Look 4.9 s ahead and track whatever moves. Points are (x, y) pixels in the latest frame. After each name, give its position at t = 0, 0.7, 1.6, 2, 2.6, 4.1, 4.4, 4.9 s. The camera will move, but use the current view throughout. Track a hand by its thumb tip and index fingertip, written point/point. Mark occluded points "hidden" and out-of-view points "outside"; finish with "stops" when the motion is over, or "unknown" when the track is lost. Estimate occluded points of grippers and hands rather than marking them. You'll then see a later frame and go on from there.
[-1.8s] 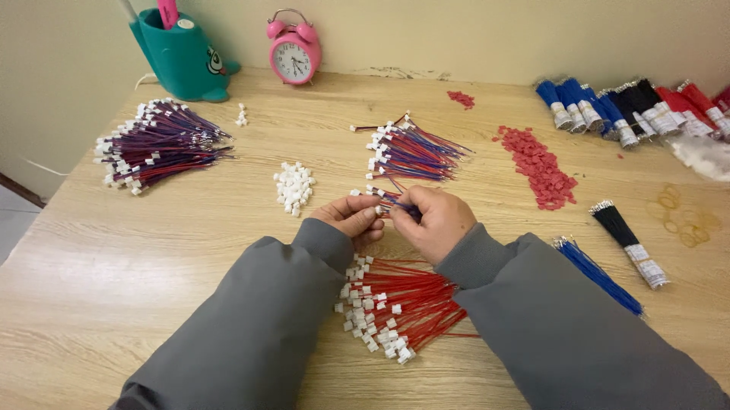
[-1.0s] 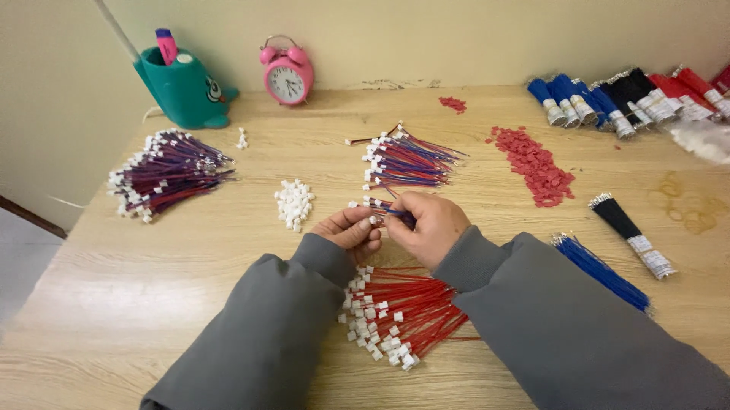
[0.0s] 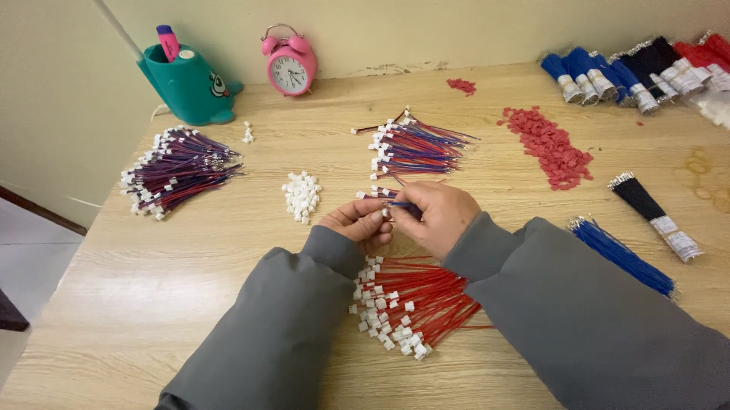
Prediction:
small bunch of blue wires: (407, 207) (399, 202) (413, 201) (420, 198) (418, 200) (416, 202) stops
red wire with white connector: (392, 219) (390, 204) hidden hidden hidden hidden hidden hidden
red wire with white connector: hidden hidden (390, 198) (394, 199) (393, 206) (392, 212) (393, 212) (397, 209)
left hand: (380, 214)/(383, 206) (373, 207)/(374, 192) (370, 203)/(375, 199) (375, 208)/(376, 203) (379, 208)/(382, 208) (377, 210)/(381, 202) (378, 210)/(381, 203) (383, 211)/(384, 201)
right hand: (392, 211)/(400, 210) (392, 208)/(392, 202) (397, 204)/(401, 207) (403, 201)/(406, 204) (399, 206)/(399, 203) (400, 211)/(403, 205) (397, 210)/(403, 207) (402, 202)/(403, 202)

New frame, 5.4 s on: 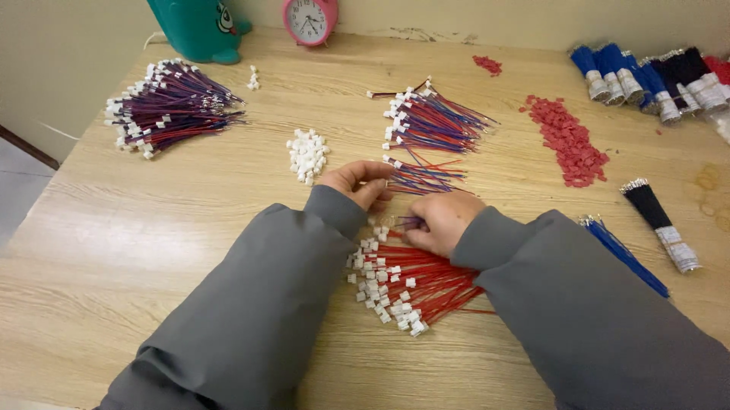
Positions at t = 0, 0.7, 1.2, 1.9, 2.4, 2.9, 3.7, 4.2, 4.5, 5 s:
red wire with white connector: hidden (416, 219) (408, 222) (402, 200) (407, 196) (408, 196) (416, 174) hidden hidden hidden
left hand: (383, 184)/(390, 171) (397, 207)/(401, 199) (387, 208)/(390, 200) (388, 198)/(395, 191) (390, 188)/(396, 182) (389, 192)/(396, 184) (391, 191)/(392, 183) (382, 177)/(392, 170) stops
right hand: (409, 238)/(419, 230) (413, 198)/(417, 199) (411, 191)/(413, 191) (406, 204)/(407, 197) (417, 192)/(417, 191) (416, 193)/(418, 193) (417, 173)/(422, 175) (394, 200)/(404, 184) (400, 203)/(406, 197) (416, 194)/(419, 193)

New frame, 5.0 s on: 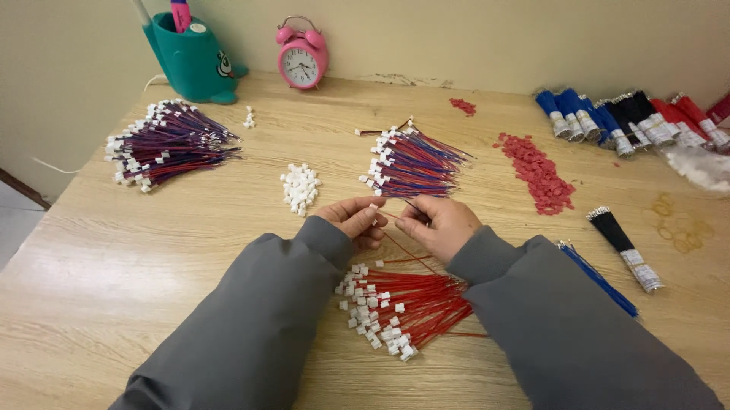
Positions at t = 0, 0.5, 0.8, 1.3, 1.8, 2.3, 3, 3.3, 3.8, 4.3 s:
red wire with white connector: (395, 218) (396, 217) (399, 222) (399, 223) (394, 219) (393, 219) (393, 221) (394, 223) (426, 208) (421, 207)
right hand: (403, 224)/(406, 223) (405, 222)/(406, 223) (403, 208)/(401, 212) (405, 208)/(402, 207) (400, 219)/(397, 218) (399, 218)/(403, 221) (398, 219)/(406, 228) (398, 219)/(404, 229) (422, 179)/(416, 170) (580, 301)/(601, 274)

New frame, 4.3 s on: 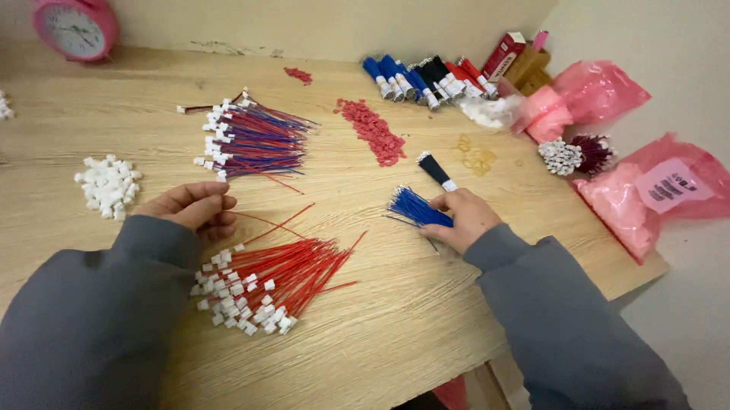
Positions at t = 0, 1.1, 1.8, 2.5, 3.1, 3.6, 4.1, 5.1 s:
bunch of blue wires: (424, 212) (467, 156) (446, 195) (468, 168) (513, 143) (409, 219) (273, 150) (254, 173)
left hand: (217, 200)/(223, 191) (218, 201)/(222, 192) (217, 204)/(223, 194) (217, 205)/(225, 194) (218, 204)/(225, 193) (223, 205)/(228, 196) (231, 196)/(232, 186) (219, 193)/(223, 186)
right hand: (422, 230)/(432, 205) (469, 164)/(459, 157) (430, 214)/(440, 204) (461, 172)/(456, 178) (508, 131)/(497, 125) (403, 213)/(397, 212) (253, 152)/(260, 155) (230, 182)/(235, 181)

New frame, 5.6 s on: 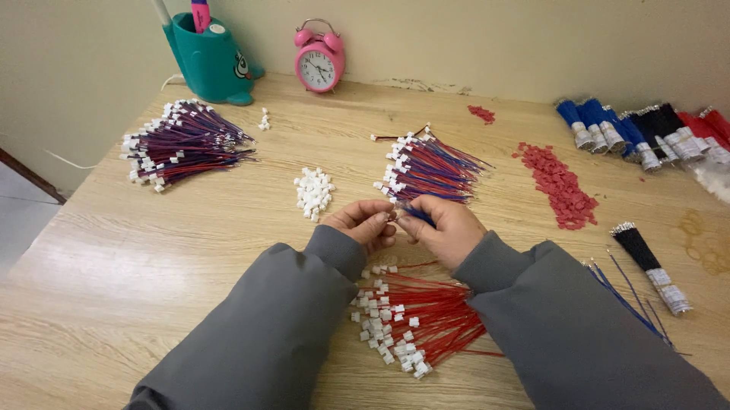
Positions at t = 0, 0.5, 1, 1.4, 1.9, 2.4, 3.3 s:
bunch of blue wires: (421, 215) (424, 212) (427, 215) (425, 217) (424, 218) (418, 211) (418, 235)
red wire with white connector: (400, 225) (400, 221) (399, 222) (398, 222) (397, 222) (397, 218) (407, 241)
right hand: (404, 220)/(403, 221) (405, 219)/(409, 216) (409, 224)/(414, 224) (409, 226)/(413, 225) (406, 228)/(412, 225) (404, 216)/(405, 214) (410, 248)/(420, 238)

